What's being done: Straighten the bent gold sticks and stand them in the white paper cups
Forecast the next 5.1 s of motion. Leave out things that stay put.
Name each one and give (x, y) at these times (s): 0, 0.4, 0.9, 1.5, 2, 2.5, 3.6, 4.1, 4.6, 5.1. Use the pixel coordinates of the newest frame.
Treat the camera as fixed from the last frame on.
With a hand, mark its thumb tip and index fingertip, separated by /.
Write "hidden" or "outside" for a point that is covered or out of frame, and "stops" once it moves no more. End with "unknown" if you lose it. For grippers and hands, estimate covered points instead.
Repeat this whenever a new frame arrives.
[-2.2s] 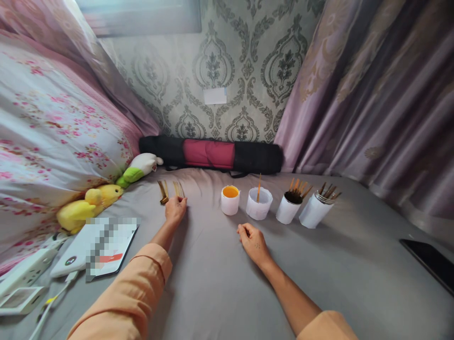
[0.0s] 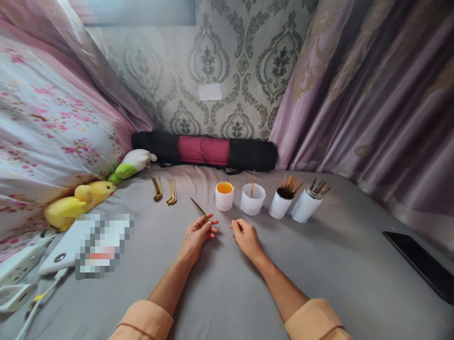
thin gold paintbrush-like stick: (201, 211) (203, 209) (208, 203) (216, 202) (226, 208) (234, 215) (241, 216) (241, 216) (239, 217) (239, 219)
left hand: (214, 221)/(213, 215) (218, 225)/(218, 218) (218, 230)/(221, 221) (214, 233)/(222, 224) (215, 235)/(222, 226) (216, 239)/(225, 227) (219, 230)/(223, 227) (225, 233)/(229, 232) (229, 239)/(232, 235) (227, 241)/(231, 236)
right hand: (233, 222)/(231, 229) (234, 222)/(231, 229) (234, 221)/(231, 228) (235, 222)/(231, 224) (235, 222)/(231, 222) (235, 223)/(231, 221) (239, 219)/(234, 221) (239, 220)/(234, 222) (238, 220)/(233, 221) (246, 211)/(241, 211)

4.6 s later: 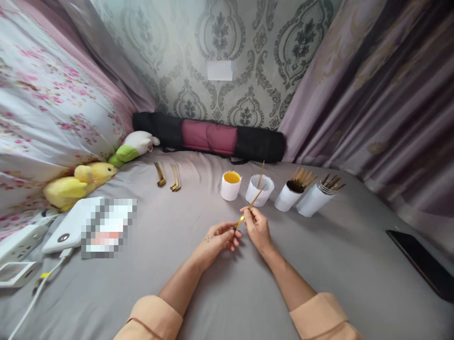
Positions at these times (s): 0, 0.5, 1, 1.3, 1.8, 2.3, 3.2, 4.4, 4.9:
thin gold paintbrush-like stick: (248, 209) (248, 210) (249, 209) (249, 209) (251, 208) (271, 187) (283, 172) (270, 180) (267, 179)
left hand: (237, 230)/(239, 226) (236, 231)/(238, 227) (235, 232)/(238, 227) (235, 233)/(238, 227) (233, 229)/(237, 226) (224, 222)/(230, 220) stops
right hand: (247, 212)/(241, 213) (256, 203)/(249, 203) (269, 189)/(260, 191) (268, 185)/(261, 188) (270, 182)/(266, 187) (297, 159)/(292, 166) (307, 148)/(300, 153) (279, 160)/(274, 164) (273, 163)/(269, 167)

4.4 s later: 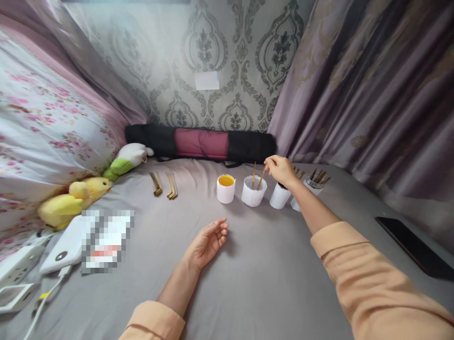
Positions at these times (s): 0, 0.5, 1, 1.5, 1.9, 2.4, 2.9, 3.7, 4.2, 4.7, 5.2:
left hand: (220, 224)/(225, 220) (220, 224)/(225, 220) (221, 223)/(226, 219) (221, 224)/(226, 220) (222, 225)/(227, 220) (223, 226)/(226, 222) (223, 226)/(228, 222) (214, 212)/(215, 211) (199, 204)/(197, 204) (189, 202)/(187, 204) (173, 203)/(174, 200)
right hand: (268, 160)/(264, 164) (264, 163)/(260, 167) (262, 167)/(258, 170) (262, 170)/(257, 171) (269, 171)/(263, 171) (262, 185)/(256, 189) (238, 209)/(235, 216) (235, 213)/(233, 220) stops

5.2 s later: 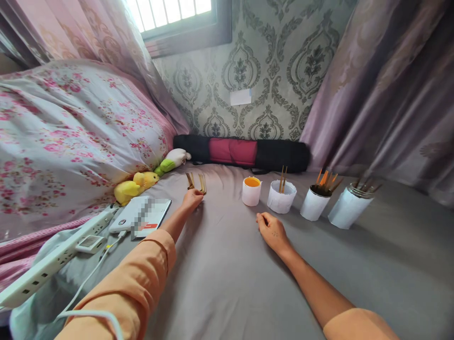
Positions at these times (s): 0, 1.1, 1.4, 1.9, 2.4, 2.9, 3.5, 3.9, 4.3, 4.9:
thin gold paintbrush-like stick: hidden (204, 182) (204, 182) (204, 182) (205, 183) (206, 184) (212, 189) (216, 193) (223, 198) (229, 203)
left hand: (202, 198)/(203, 196) (203, 193)/(205, 192) (203, 193)/(205, 192) (204, 193)/(207, 193) (204, 192)/(206, 193) (210, 190)/(210, 189) (216, 194)/(215, 192) (222, 199)/(223, 197) (232, 207)/(233, 203) (238, 211)/(239, 208)

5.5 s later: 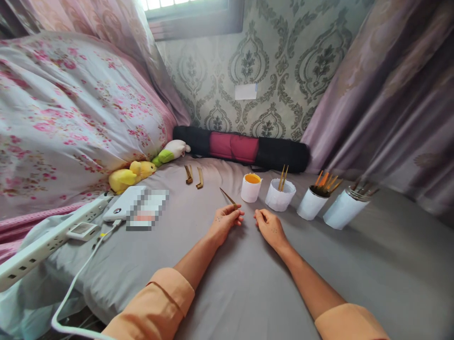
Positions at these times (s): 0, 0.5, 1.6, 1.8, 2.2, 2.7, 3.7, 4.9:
thin gold paintbrush-like stick: (230, 199) (230, 193) (241, 184) (245, 185) (256, 189) (261, 201) (268, 205) (267, 207)
left hand: (242, 211)/(242, 207) (241, 212)/(243, 206) (238, 211)/(244, 207) (239, 212)/(245, 208) (241, 214)/(247, 210) (241, 217)/(248, 213) stops
right hand: (257, 211)/(254, 219) (258, 210)/(253, 216) (260, 210)/(254, 211) (261, 209)/(254, 210) (261, 209)/(255, 209) (262, 209)/(255, 207) (259, 209)/(255, 211) (263, 208)/(259, 209)

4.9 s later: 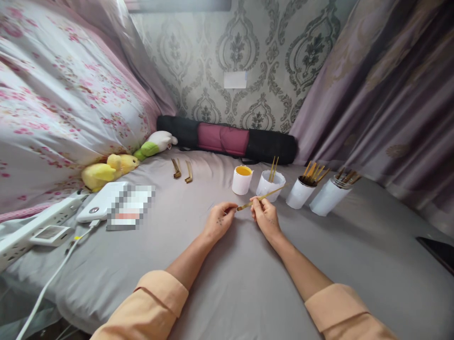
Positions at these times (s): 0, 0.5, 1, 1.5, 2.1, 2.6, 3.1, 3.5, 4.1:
thin gold paintbrush-like stick: (259, 198) (262, 197) (260, 199) (258, 204) (256, 204) (257, 202) (258, 201) (259, 202) (279, 191)
left hand: (235, 209)/(240, 208) (241, 209)/(244, 212) (243, 217)/(247, 215) (244, 219)/(247, 217) (243, 220)/(246, 218) (243, 220)/(246, 217) (242, 220)/(245, 216) (242, 218)/(245, 215) (237, 213)/(240, 210)
right hand: (255, 200)/(251, 201) (255, 200)/(251, 202) (254, 202)/(251, 205) (255, 202)/(251, 205) (265, 193)/(260, 195) (278, 180)/(272, 184) (280, 177)/(277, 180) (284, 179)/(281, 183) (312, 171)/(308, 174)

